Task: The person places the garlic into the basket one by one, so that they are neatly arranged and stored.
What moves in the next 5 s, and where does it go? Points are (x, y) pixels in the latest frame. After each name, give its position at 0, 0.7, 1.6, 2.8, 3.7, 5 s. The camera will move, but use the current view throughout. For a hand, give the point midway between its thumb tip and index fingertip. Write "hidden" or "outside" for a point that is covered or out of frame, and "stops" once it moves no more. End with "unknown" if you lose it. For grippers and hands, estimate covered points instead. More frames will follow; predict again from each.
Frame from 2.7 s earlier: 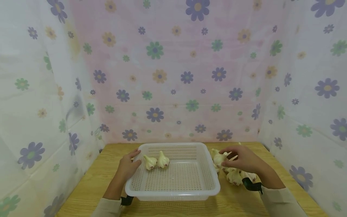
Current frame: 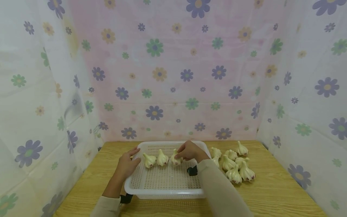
right hand: (179, 156) (180, 158) (180, 160) (181, 154) (190, 145) (231, 147)

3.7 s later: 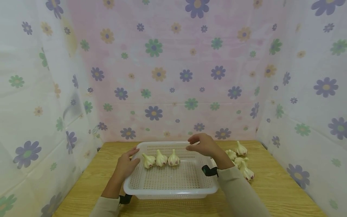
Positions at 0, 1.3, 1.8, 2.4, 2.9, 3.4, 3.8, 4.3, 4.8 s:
right hand: (190, 146) (230, 147) (244, 149) (252, 158) (253, 163) (252, 167) (252, 169) (253, 168) (253, 163)

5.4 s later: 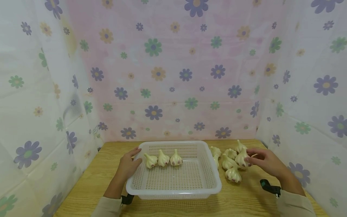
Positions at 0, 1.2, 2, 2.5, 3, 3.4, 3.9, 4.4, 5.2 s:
white garlic bulb: (243, 159) (224, 151) (203, 142) (195, 146) (190, 151) (190, 155) (188, 159) stops
right hand: (250, 155) (230, 145) (206, 138) (197, 142) (193, 148) (191, 153) (191, 157) (193, 162) (190, 159)

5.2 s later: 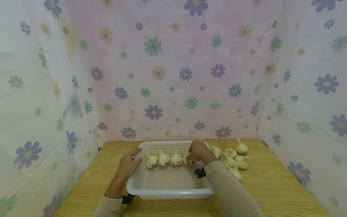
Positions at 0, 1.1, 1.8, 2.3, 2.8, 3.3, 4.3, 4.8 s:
right hand: (190, 159) (189, 149) (196, 141) (208, 142) (223, 144) (235, 148) (241, 164) (242, 170)

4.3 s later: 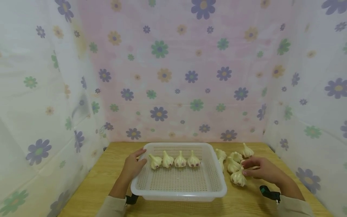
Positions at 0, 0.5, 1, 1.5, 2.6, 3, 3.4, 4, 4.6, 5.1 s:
white garlic bulb: (239, 178) (239, 178) (238, 178) (239, 178) (237, 171) (236, 169) (234, 162) (222, 152) (206, 152) (194, 157)
right hand: (246, 168) (248, 174) (246, 178) (247, 180) (244, 172) (243, 166) (240, 161) (227, 151) (210, 151) (197, 156)

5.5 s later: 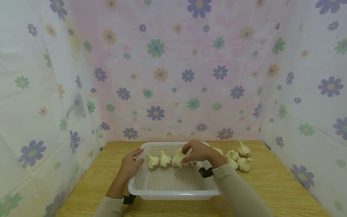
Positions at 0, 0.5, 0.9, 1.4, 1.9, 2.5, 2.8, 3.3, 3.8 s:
white garlic bulb: (181, 159) (171, 164) (164, 167) (159, 171) (154, 174) stops
right hand: (184, 158) (174, 163) (168, 166) (162, 170) (158, 172) (157, 170) (157, 170) (157, 168) (159, 164)

